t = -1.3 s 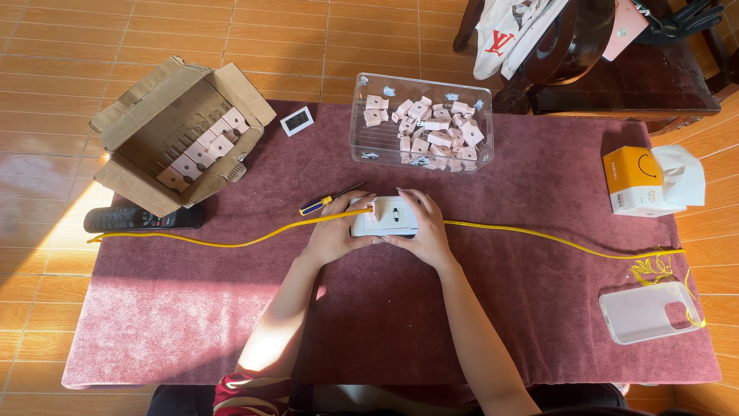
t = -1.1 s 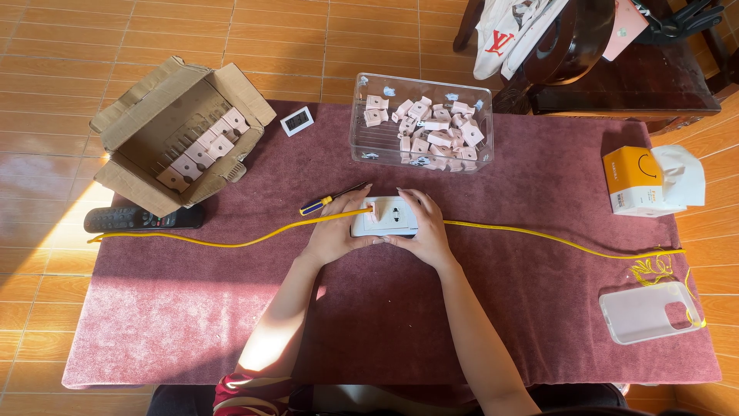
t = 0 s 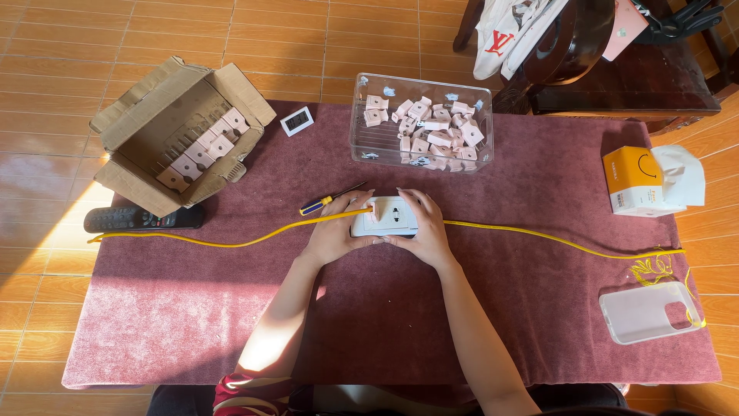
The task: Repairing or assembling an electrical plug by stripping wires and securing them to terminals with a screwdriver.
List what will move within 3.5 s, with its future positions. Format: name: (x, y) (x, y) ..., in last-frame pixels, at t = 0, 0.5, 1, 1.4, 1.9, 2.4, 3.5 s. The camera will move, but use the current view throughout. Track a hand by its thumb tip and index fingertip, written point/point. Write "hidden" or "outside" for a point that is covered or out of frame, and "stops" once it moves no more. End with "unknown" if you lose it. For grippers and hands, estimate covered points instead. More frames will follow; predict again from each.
left hand: (379, 243)/(372, 193) (381, 243)/(370, 189) (380, 242)/(374, 195) (380, 243)/(373, 194) (379, 243)/(371, 191) (380, 243)/(372, 192) (387, 225)/(384, 210)

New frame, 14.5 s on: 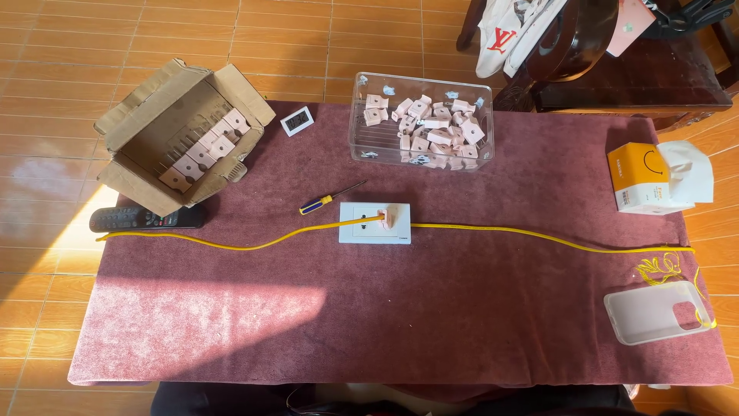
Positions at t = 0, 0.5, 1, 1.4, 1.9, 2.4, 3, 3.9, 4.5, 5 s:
white socket box with yellow cord: (375, 224) (375, 224) (375, 224) (374, 223) (440, 206) (496, 216) stops
pink plug with yellow cord: (387, 217) (387, 217) (387, 217) (384, 218) (366, 193) (387, 205) (405, 222) (427, 201) (419, 201) (414, 201)
blue and yellow screwdriver: (324, 201) (324, 201) (324, 201) (324, 201) (324, 201) (324, 201) (324, 201) (331, 202) (367, 213) (364, 212)

